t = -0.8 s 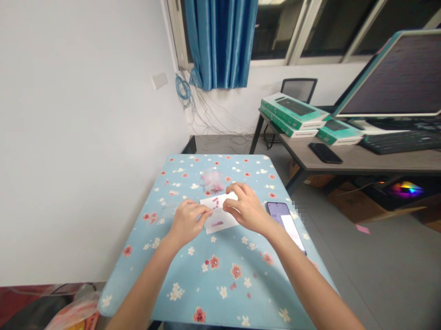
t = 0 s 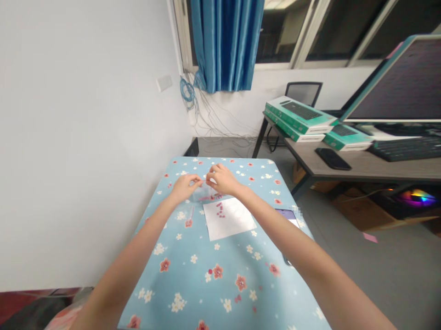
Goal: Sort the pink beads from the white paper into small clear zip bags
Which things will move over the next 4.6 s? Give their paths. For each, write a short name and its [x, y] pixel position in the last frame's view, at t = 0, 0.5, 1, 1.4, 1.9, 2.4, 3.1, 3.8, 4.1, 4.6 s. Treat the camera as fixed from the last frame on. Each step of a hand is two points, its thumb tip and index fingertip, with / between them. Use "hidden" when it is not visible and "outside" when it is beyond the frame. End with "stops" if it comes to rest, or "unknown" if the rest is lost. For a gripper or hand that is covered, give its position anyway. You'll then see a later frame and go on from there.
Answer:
small clear zip bag: [185, 216] [185, 216] [185, 216] [185, 216] [185, 215] [186, 216] [202, 210] [201, 209] [203, 209] [206, 210]
left hand: [202, 182]/[202, 185] [200, 176]/[200, 176] [204, 191]/[204, 184] [210, 224]/[214, 218] [186, 229]/[186, 203] [190, 226]/[192, 207] [211, 213]/[202, 202] [209, 213]/[198, 202] [212, 216]/[201, 199] [214, 217]/[204, 200]
right hand: [206, 182]/[207, 182] [217, 206]/[213, 206] [217, 244]/[211, 239] [211, 246]/[206, 238] [203, 234]/[200, 226] [195, 224]/[191, 219] [223, 215]/[222, 211] [223, 220]/[220, 213] [222, 218]/[220, 213] [222, 214]/[221, 214]

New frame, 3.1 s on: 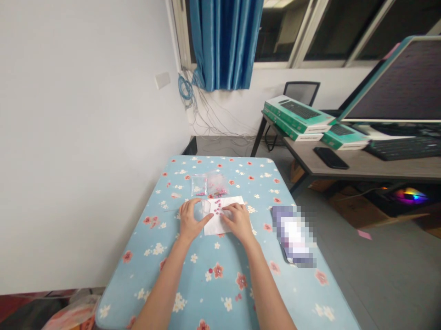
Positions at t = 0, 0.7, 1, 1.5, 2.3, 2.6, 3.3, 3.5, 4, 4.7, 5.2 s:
left hand: [211, 212]/[202, 201] [209, 212]/[198, 201] [212, 215]/[201, 198] stops
right hand: [223, 214]/[222, 210] [223, 219]/[220, 212] [222, 217]/[220, 212] [222, 213]/[221, 213] [222, 210]/[220, 208] [219, 215]/[219, 213] [222, 210]/[221, 208] [221, 210]/[220, 208] [229, 207]/[225, 205] [222, 212]/[221, 210] [221, 217]/[222, 217]

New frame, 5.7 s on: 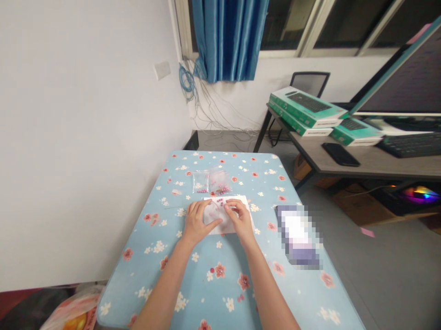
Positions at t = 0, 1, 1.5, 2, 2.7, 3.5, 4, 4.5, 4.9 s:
right hand: [225, 206]/[224, 207] [222, 208]/[220, 206] [219, 211]/[217, 209] [222, 206]/[221, 205] [219, 209]/[217, 207] [223, 204]/[224, 206] [223, 204]/[224, 204] [221, 206]/[221, 206] [217, 209]/[216, 207]

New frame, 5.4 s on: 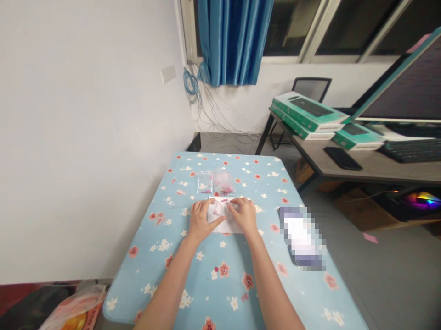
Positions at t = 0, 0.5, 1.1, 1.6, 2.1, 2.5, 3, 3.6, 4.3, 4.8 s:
right hand: [230, 205]/[230, 203] [228, 204]/[228, 204] [226, 205]/[225, 205] [223, 208]/[222, 208] [230, 202]/[228, 198] [228, 201]/[226, 200] [228, 200]/[227, 201] [222, 207]/[221, 207] [230, 200]/[228, 197] [226, 201]/[225, 201]

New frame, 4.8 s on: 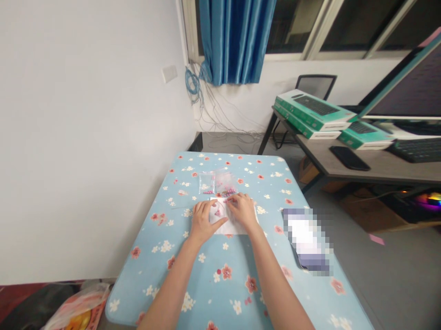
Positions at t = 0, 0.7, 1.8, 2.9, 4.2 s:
right hand: [229, 202]/[227, 202] [224, 210]/[224, 210] [227, 205]/[225, 202] [229, 204]/[228, 205] [227, 213]/[225, 216]

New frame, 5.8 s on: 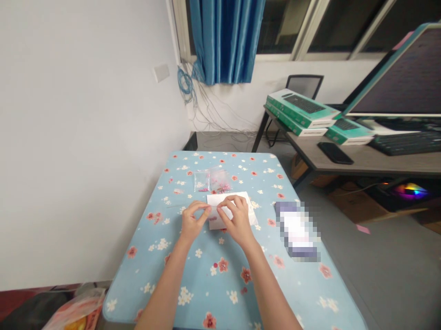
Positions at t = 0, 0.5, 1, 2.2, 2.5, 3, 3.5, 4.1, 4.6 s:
small clear zip bag: [214, 215] [213, 214] [214, 216] [214, 217] [215, 213] [210, 202] [202, 181] stops
left hand: [209, 207]/[210, 209] [207, 205]/[206, 209] [211, 207]/[210, 210] [212, 210]/[212, 212] [207, 207]/[208, 208] [202, 195]/[203, 197] [196, 172]/[197, 172] [205, 189]/[203, 187] [215, 200]/[212, 197]
right hand: [219, 208]/[217, 208] [221, 207]/[220, 208] [217, 208]/[216, 208] [218, 210]/[216, 210] [222, 207]/[221, 207] [217, 194]/[216, 194] [208, 171]/[207, 170] [247, 192]/[244, 196] [245, 195]/[239, 199]

